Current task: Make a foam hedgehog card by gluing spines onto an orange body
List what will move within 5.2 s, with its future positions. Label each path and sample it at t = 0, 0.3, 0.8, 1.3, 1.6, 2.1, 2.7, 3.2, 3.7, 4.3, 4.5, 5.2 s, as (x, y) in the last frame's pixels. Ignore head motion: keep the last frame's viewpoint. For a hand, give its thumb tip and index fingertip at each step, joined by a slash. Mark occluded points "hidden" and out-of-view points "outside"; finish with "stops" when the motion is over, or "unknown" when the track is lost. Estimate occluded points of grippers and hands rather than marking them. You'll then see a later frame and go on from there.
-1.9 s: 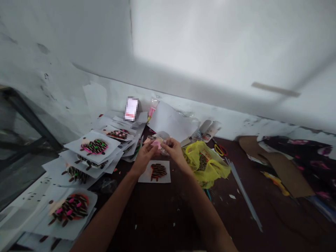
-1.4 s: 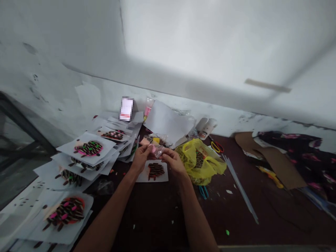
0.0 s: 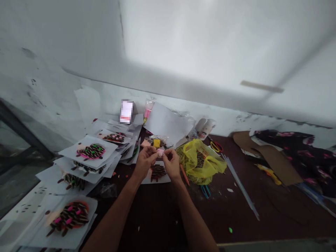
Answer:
pink foam clay in clear plastic wrapper: (160, 152) (161, 152) (161, 154) (161, 155) (161, 157) (162, 156) (158, 151) (161, 154) (160, 153) (159, 155) (159, 155) (153, 153)
right hand: (163, 154)/(164, 154) (164, 154)/(166, 152) (163, 156)/(165, 154) (164, 158)/(163, 153) (164, 158)/(163, 154) (163, 156)/(166, 155) (166, 155)/(166, 155) (162, 156)/(161, 154) (162, 157)/(159, 157) (162, 159)/(158, 159) (162, 160)/(159, 160) (165, 155)/(163, 157)

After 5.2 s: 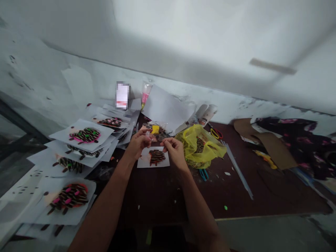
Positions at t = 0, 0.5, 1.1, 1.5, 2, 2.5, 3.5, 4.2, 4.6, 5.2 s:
pink foam clay in clear plastic wrapper: (152, 138) (149, 151) (149, 153) (149, 152) (146, 151) (145, 152) hidden hidden hidden hidden
left hand: (152, 137)/(152, 131) (161, 141)/(156, 148) (161, 143)/(161, 148) (160, 138)/(167, 144) (157, 140)/(163, 141) (157, 137)/(155, 143) (155, 141)/(155, 145) (153, 145)/(149, 150) (152, 149)/(153, 152) (153, 151)/(155, 154)
right hand: (165, 140)/(162, 142) (159, 144)/(156, 140) (160, 142)/(159, 138) (160, 142)/(162, 135) (160, 142)/(164, 134) (166, 141)/(163, 142) (159, 150)/(156, 150) (157, 151)/(155, 152) (159, 152)/(155, 151) (160, 152)/(155, 151)

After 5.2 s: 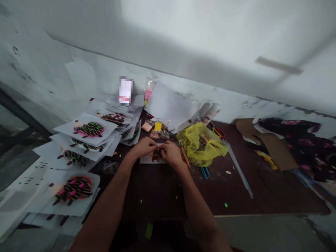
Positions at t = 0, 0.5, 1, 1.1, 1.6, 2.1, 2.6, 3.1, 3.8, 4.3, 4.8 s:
right hand: (162, 149)/(158, 148) (162, 149)/(158, 148) (162, 149)/(157, 148) (162, 149)/(157, 148) (163, 149)/(159, 147) (163, 149)/(158, 148) (163, 149)/(158, 148) (163, 149)/(159, 148) (166, 149)/(159, 140) stops

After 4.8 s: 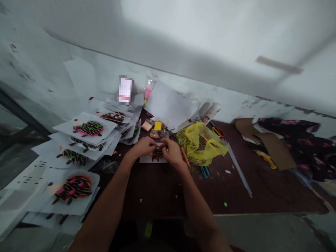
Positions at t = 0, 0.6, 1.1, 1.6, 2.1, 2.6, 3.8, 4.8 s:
pink foam clay in clear plastic wrapper: hidden hidden hidden hidden hidden (154, 144) (162, 141) (159, 137)
left hand: (154, 147)/(157, 150) (154, 146)/(157, 149) (155, 147)/(157, 150) (154, 146)/(158, 148) (154, 146)/(157, 148) (157, 135)/(161, 136) (161, 141)/(158, 139) (159, 137)/(156, 131)
right hand: (165, 148)/(159, 141) (164, 149)/(158, 144) (165, 148)/(159, 143) (164, 149)/(158, 144) (165, 148)/(159, 144) (157, 144)/(154, 146) (167, 140)/(166, 143) (167, 139)/(167, 138)

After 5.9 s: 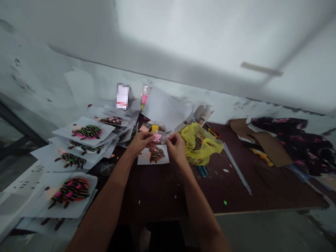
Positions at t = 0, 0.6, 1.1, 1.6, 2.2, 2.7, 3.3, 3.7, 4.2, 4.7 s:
pink foam clay in clear plastic wrapper: (158, 138) (156, 138) (157, 141) (157, 141) (158, 140) (157, 139) (149, 136) (146, 139) (148, 148) (149, 150)
left hand: (159, 137)/(156, 137) (158, 137)/(154, 135) (159, 139)/(154, 140) (161, 138)/(155, 138) (162, 139)/(159, 139) (161, 138)/(156, 140) (154, 138)/(152, 135) (151, 127)/(147, 136) (161, 139)/(159, 143) (162, 139)/(159, 147)
right hand: (167, 139)/(169, 141) (166, 138)/(170, 142) (161, 141)/(158, 139) (160, 141)/(158, 144) (161, 141)/(158, 141) (160, 141)/(156, 141) (161, 142)/(160, 143) (163, 137)/(163, 138) (160, 141)/(156, 142) (159, 140)/(158, 143)

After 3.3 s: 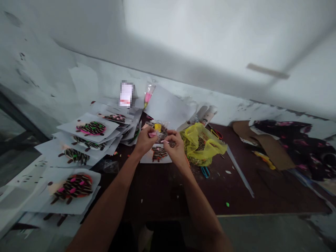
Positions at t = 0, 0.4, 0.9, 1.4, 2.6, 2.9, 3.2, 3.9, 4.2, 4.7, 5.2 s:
pink foam clay in clear plastic wrapper: (153, 134) (151, 138) (152, 147) (153, 149) (152, 150) (152, 150) (152, 150) (153, 151) (149, 148) stops
left hand: (158, 137)/(156, 134) (156, 126)/(151, 135) (166, 138)/(163, 142) (166, 138)/(163, 146) (166, 142)/(162, 147) (166, 142)/(161, 147) (166, 142)/(161, 148) (167, 144)/(162, 148) (162, 137)/(162, 138) (162, 134)/(159, 137) (160, 135)/(161, 132)
right hand: (165, 141)/(164, 142) (168, 136)/(167, 137) (164, 140)/(160, 141) (164, 139)/(162, 142) (165, 143)/(165, 146) (164, 144)/(162, 141) (164, 143)/(162, 143) (166, 145)/(165, 148) (175, 141)/(172, 138) (167, 141)/(170, 148) (168, 143)/(166, 141)

